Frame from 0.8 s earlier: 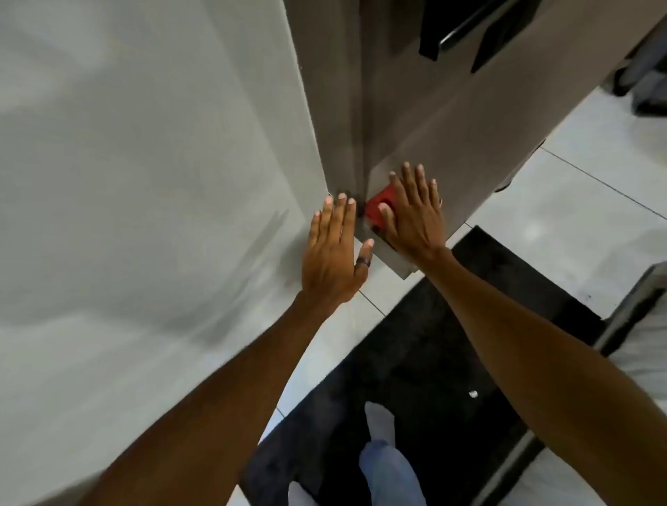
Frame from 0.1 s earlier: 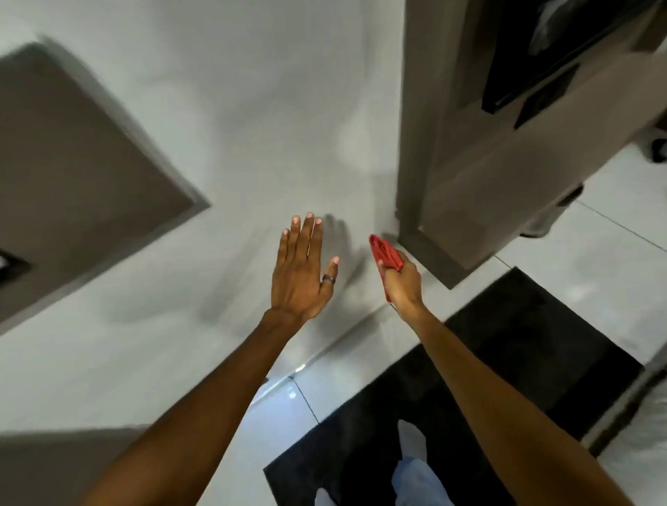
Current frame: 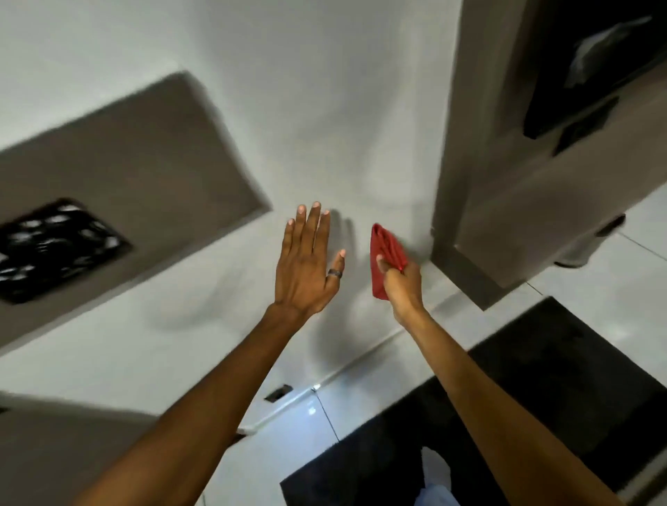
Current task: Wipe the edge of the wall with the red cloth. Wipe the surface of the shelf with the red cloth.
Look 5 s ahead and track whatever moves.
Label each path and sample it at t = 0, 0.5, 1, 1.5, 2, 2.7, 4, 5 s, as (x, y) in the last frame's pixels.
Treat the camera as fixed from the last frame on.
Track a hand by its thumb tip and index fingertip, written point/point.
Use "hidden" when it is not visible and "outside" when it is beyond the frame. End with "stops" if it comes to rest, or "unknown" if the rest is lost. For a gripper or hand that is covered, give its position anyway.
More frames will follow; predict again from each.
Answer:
red cloth: (387, 259) (42, 232) (52, 230) (40, 236) (44, 227) (61, 227) (80, 206) (49, 225)
left hand: (340, 249)/(322, 212) outside outside outside outside outside outside outside
right hand: (378, 255)/(385, 239) (61, 261)/outside (33, 253)/outside (12, 251)/outside (10, 244)/(4, 194) (54, 259)/(10, 223) (53, 210)/(52, 180) (19, 246)/outside

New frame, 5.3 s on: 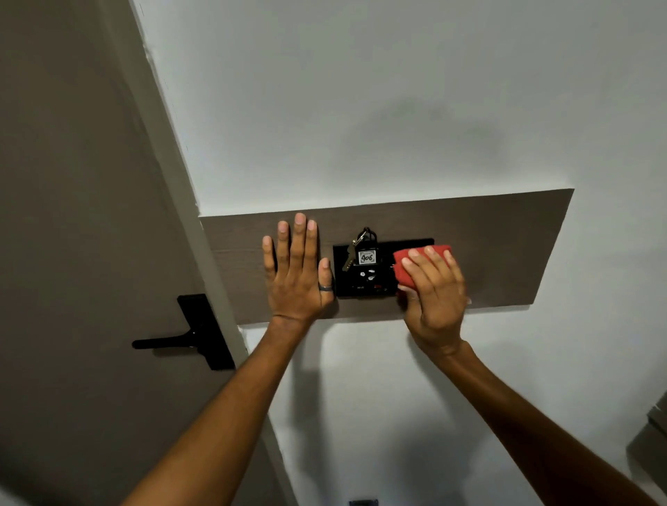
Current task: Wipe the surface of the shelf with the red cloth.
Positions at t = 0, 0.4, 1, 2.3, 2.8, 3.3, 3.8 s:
red cloth: (422, 265) (374, 284) (382, 278) (418, 264) (439, 245) (422, 274) (440, 306)
left hand: (320, 256)/(303, 221) (318, 257)/(302, 220) (319, 259)/(303, 221) (320, 257)/(303, 222) (321, 255)/(303, 218) (323, 255)/(303, 219) (326, 308)/(312, 272)
right hand: (409, 274)/(412, 252) (347, 296)/(345, 269) (355, 291)/(359, 261) (387, 280)/(387, 248) (407, 247)/(416, 214) (391, 286)/(393, 256) (432, 316)/(419, 291)

